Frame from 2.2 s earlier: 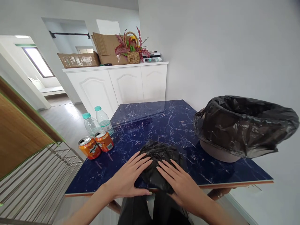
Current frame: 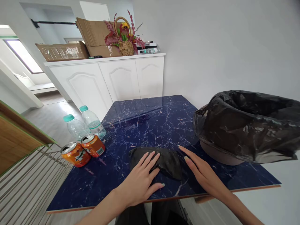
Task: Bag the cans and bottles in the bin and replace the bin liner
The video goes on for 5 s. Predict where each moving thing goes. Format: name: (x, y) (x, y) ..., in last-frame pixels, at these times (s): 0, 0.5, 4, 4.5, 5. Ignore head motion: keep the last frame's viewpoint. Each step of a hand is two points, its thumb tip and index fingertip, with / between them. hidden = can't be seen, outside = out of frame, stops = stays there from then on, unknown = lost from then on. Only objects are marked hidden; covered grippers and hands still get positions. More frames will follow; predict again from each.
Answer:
spare black trash bag: (158, 162) (170, 129) (191, 124) stops
mauve plastic waste bin: (239, 131) (239, 131) (239, 131) (218, 135) (198, 139)
black bin liner: (248, 125) (248, 125) (248, 125) (225, 128) (201, 132)
left hand: (163, 187)/(160, 172) (178, 141)/(172, 136) (117, 175)/(120, 163) stops

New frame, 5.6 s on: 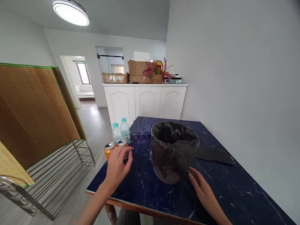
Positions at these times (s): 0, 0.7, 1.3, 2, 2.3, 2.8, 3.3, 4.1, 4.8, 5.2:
clear bottle with teal cap: (125, 131) (133, 119) (169, 128) (160, 143) stops
clear bottle with teal cap: (117, 134) (117, 134) (117, 134) (117, 134) (117, 132) (150, 103) (173, 147) stops
orange soda can: (123, 145) (123, 145) (123, 145) (123, 145) (123, 145) (123, 145) (123, 145) (156, 112) (173, 139) (173, 139)
orange soda can: (110, 151) (110, 151) (110, 151) (110, 151) (110, 151) (110, 151) (110, 151) (110, 151) (116, 143) (166, 120)
left hand: (131, 151)/(133, 148) (133, 111)/(132, 107) (171, 122)/(173, 117) (132, 109)/(130, 109) (119, 124)/(117, 121) (144, 94)/(142, 86) (148, 121)/(147, 119) (155, 112)/(147, 103) (118, 141)/(115, 134) (164, 119)/(159, 108)
right hand: (189, 173)/(186, 166) (190, 174)/(185, 170) (190, 174)/(185, 170) (189, 177)/(184, 173) stops

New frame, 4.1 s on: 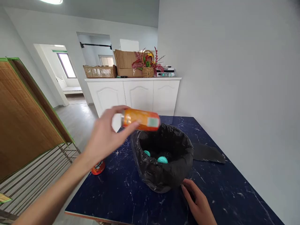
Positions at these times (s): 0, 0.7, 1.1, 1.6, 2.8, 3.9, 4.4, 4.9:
black bin liner: (162, 157) (162, 157) (162, 157) (162, 157) (161, 128) outside outside outside
clear bottle with teal cap: (147, 154) (147, 154) (147, 154) (147, 154) (148, 136) outside outside outside
clear bottle with teal cap: (163, 159) (163, 159) (163, 159) hidden (167, 142) outside outside outside
orange soda can: (141, 120) (163, 149) (163, 149) hidden hidden hidden hidden hidden
orange soda can: (98, 167) (97, 156) (153, 131) (167, 148) hidden (51, 174) (71, 206) (86, 202)
left hand: (138, 123)/(129, 110) (100, 154)/(97, 144) (149, 133)/(143, 117) (133, 137)/(138, 147) (145, 104)/(141, 106) outside outside (1, 206)/(12, 182)
right hand: (182, 186)/(177, 179) (181, 187)/(177, 181) (182, 185)/(177, 182) (191, 161)/(182, 163) (185, 106)/(187, 103) (149, 82)/(146, 82) (155, 164)/(163, 171) (190, 193)/(191, 204)

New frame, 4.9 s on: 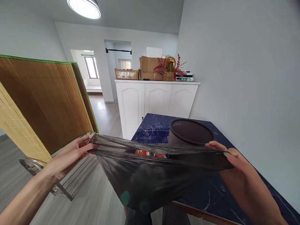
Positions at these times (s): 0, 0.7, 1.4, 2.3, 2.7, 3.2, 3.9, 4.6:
black bin liner: (152, 172) (146, 183) (151, 187) (151, 175) (148, 177) (151, 168) (151, 165) (152, 172)
orange soda can: (145, 154) (151, 163) (158, 160) hidden hidden hidden hidden hidden
left hand: (101, 146)/(98, 137) (100, 136)/(104, 139) (138, 158)/(140, 163) (153, 150)/(156, 158) (153, 163)/(154, 145) (133, 136)/(130, 147) (133, 136)/(129, 146) (150, 157)/(146, 145)
right hand: (226, 152)/(224, 162) (174, 172)/(172, 178) (161, 175)/(164, 180) (145, 156)/(144, 142) (147, 146)/(144, 152) (187, 155)/(188, 147) (170, 157)/(163, 148) unknown

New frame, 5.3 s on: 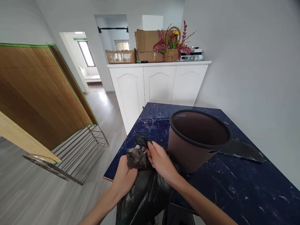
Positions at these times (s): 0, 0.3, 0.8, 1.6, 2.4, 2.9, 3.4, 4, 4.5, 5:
black bin liner: (144, 186) (146, 189) (144, 188) (142, 190) (146, 191) (147, 191) (147, 187) (145, 189) (152, 207) outside
left hand: (142, 159)/(140, 165) (140, 162)/(143, 164) (147, 162)/(146, 174) (143, 146)/(144, 157) (144, 148)/(138, 160) (143, 150)/(138, 162) (130, 148)/(131, 153) (127, 151)/(129, 155) (115, 154)/(123, 156) (141, 155)/(140, 157)
right hand: (146, 143)/(147, 152) (133, 169)/(133, 160) (151, 142)/(149, 161) (150, 156)/(140, 148) (157, 169)/(159, 173) (159, 177)/(159, 171) (176, 195)/(173, 184) (152, 178)/(153, 168) (177, 212)/(177, 217) outside

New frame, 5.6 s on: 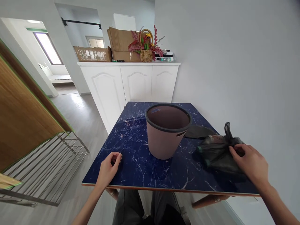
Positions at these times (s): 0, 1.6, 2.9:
black bin liner: (221, 154) (230, 157) (230, 157)
left hand: (123, 155)/(122, 157) (123, 154)/(121, 156) (165, 183)/(166, 192)
right hand: (231, 146)/(233, 149) (180, 140)/(183, 129) unknown

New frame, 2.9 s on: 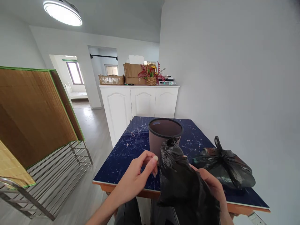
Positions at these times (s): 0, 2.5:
left hand: (156, 156)/(158, 167) (97, 151)/(108, 140)

